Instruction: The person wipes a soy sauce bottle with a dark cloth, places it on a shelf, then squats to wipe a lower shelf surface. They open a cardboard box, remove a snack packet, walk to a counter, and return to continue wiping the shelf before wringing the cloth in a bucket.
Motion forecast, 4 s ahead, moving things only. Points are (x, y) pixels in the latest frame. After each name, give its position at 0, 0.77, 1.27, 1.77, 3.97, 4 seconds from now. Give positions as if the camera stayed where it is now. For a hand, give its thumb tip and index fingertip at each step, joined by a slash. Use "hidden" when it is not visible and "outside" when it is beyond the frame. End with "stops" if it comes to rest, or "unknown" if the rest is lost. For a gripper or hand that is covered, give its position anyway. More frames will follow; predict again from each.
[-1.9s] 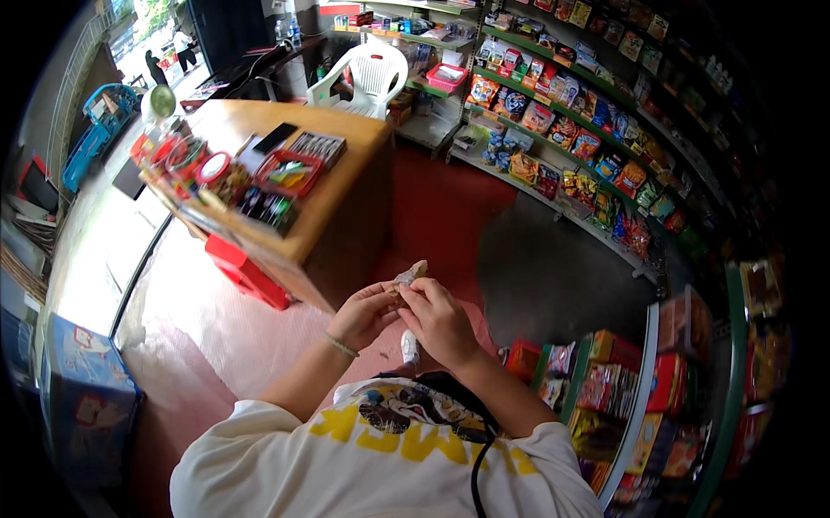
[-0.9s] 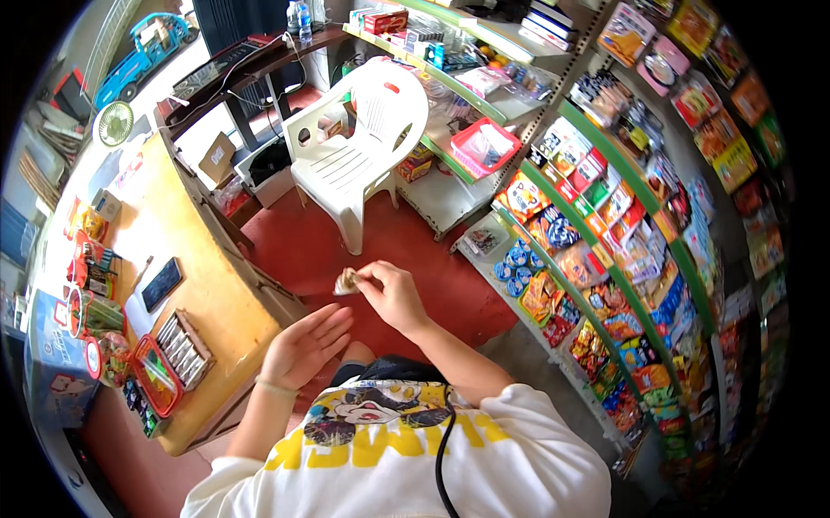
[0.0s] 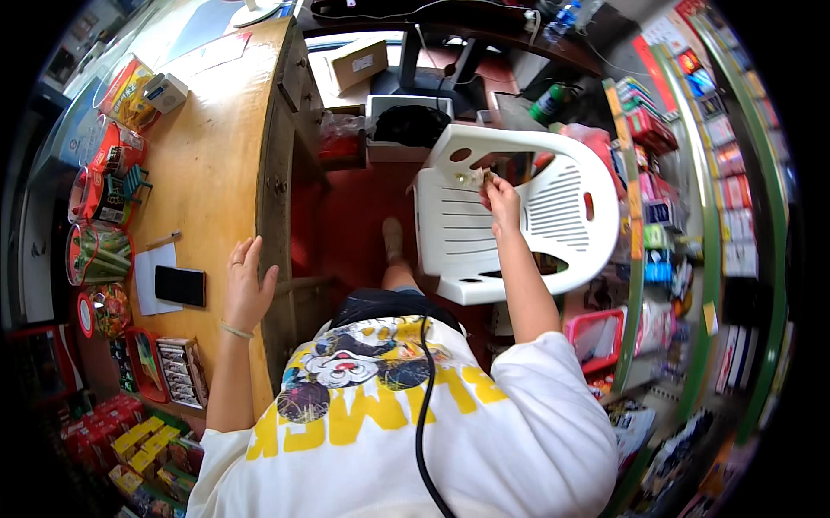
small crumpled wrapper: (473, 177) (416, 113) (419, 115) (419, 121) hidden hidden
left hand: (271, 268)/(258, 238) (273, 154)/(241, 125) (273, 148)/(240, 126) (276, 142)/(242, 123) (294, 411)/(294, 399) (307, 419)/(306, 407)
right hand: (486, 181)/(481, 182) (421, 116)/(423, 115) (421, 116)/(423, 116) (425, 112)/(428, 114) (248, 242)/(257, 234) (248, 262)/(256, 252)

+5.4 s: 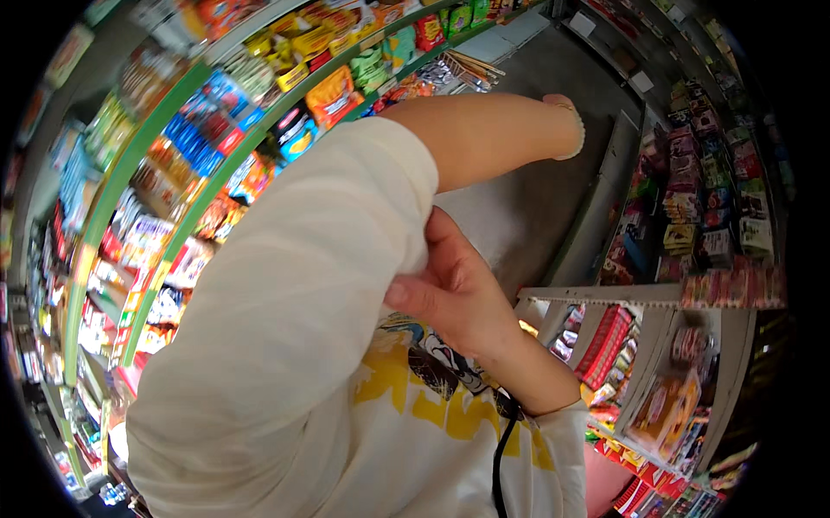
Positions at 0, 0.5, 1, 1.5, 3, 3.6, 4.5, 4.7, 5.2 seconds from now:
left hand: (547, 143)/(549, 142) (647, 128)/(639, 121) (666, 89)/(663, 89) (648, 52)/(648, 54) (636, 56)/(633, 56) (661, 86)/(659, 86) (720, 168)/(720, 175) (729, 180)/(729, 186) (736, 211)/(735, 216)
right hand: (387, 290)/(381, 230) (604, 30)/(580, 16) (625, 0)/outside outside (642, 97)/(639, 98) (661, 108)/(658, 106) (689, 150)/(685, 147) (689, 152)/(685, 148) (699, 167)/(697, 164)

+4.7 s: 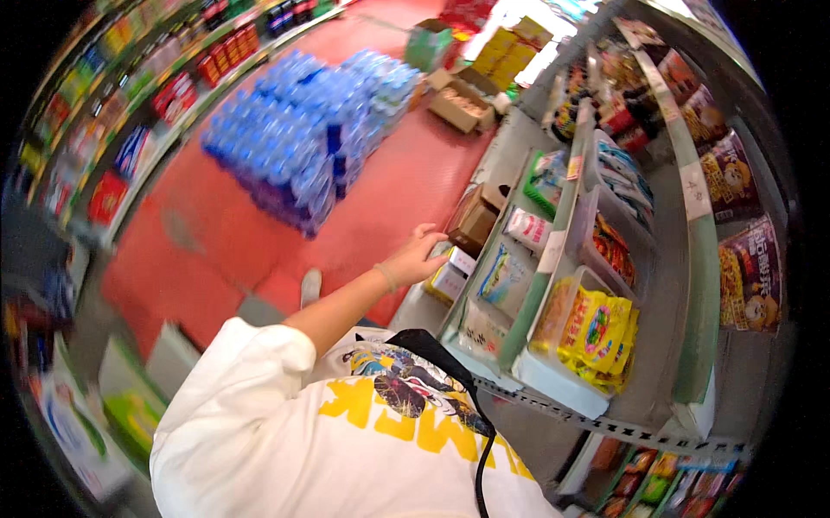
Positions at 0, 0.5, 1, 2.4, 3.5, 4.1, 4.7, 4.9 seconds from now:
dark brown cloth: hidden (510, 186) (510, 186) (516, 201) (532, 151) (522, 142) (534, 202) (532, 166)
left hand: (439, 262)/(439, 238) (325, 176)/(330, 167) (361, 136)/(362, 132) (479, 112)/(484, 108) (494, 137)/(496, 131) stops
right hand: (461, 362)/(462, 370) (392, 350)/(388, 362) (436, 204)/(439, 211) (516, 200)/(525, 214) (523, 149)/(531, 152) (510, 140)/(515, 141) (527, 199)/(530, 206) (529, 166)/(534, 168)

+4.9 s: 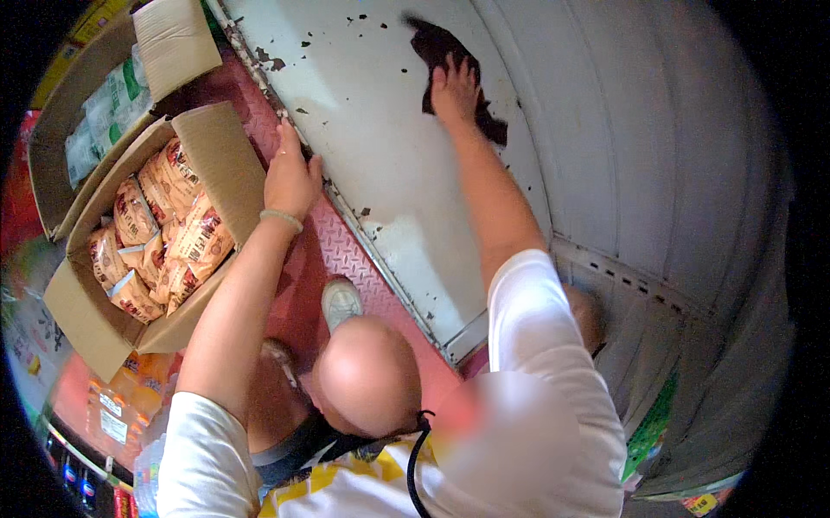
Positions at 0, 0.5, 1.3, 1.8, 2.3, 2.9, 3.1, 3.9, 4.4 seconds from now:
dark brown cloth: (453, 75) (500, 82) (456, 220) (487, 234) (425, 194) (423, 269) (366, 183) (515, 187) (500, 262)
right hand: (441, 78)/(451, 66) (484, 92)/(496, 82) (425, 230)/(443, 216) (460, 230)/(473, 220) (414, 213)/(427, 186) (402, 292)/(402, 265) (356, 221)/(355, 190) (499, 182)/(516, 171) (497, 259)/(515, 254)

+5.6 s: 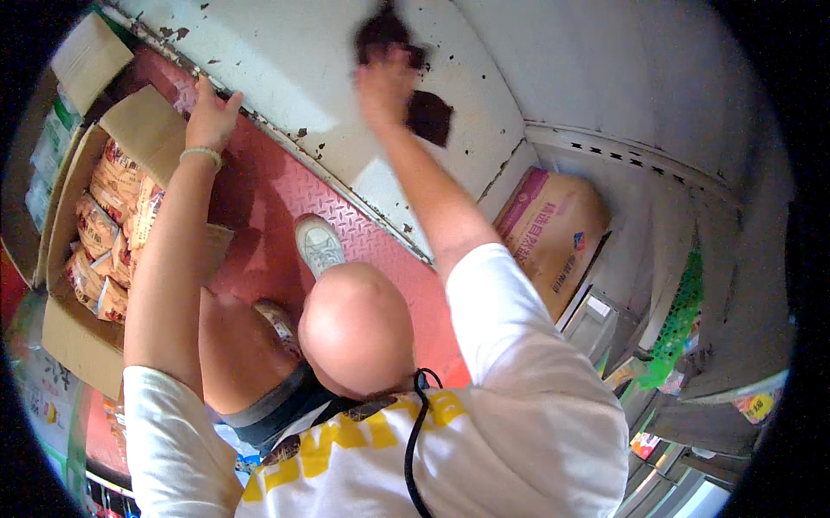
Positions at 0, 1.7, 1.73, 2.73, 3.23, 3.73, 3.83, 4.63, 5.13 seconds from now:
dark brown cloth: (401, 70) outside outside outside outside outside outside (467, 236) (508, 413)
left hand: (242, 95)/(204, 75) (206, 70)/(162, 50) (207, 70)/(163, 48) (206, 75)/(160, 52) (205, 71)/(159, 51) (208, 70)/(163, 50) (205, 68)/(161, 52) (256, 480)/(178, 452) outside
right hand: (371, 73)/(384, 64) outside outside outside outside outside outside (481, 229)/(478, 217) (522, 412)/(523, 393)

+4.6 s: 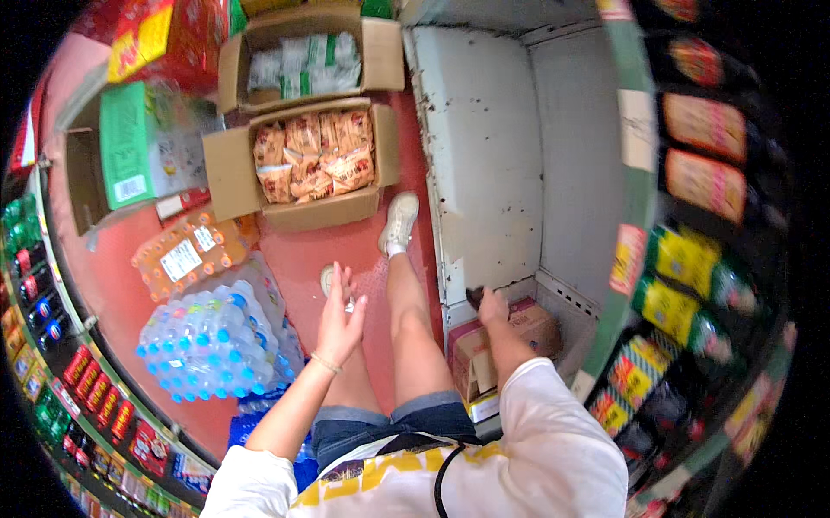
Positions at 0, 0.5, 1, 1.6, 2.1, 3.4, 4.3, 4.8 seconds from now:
dark brown cloth: (477, 298) (445, 403) (440, 486) outside outside (422, 444) (418, 438) (429, 461)
left hand: (363, 300)/(336, 262) (389, 455)/(380, 423) (494, 503)/(515, 482) outside/(496, 510) (473, 512)/(481, 506) (410, 479)/(412, 472) (418, 431)/(417, 431) (428, 442)/(430, 444)
right hand: (486, 298)/(488, 293) (454, 406)/(460, 396) (455, 491)/(456, 482) outside outside (415, 455)/(420, 451) (419, 446)/(421, 441) (435, 474)/(439, 469)

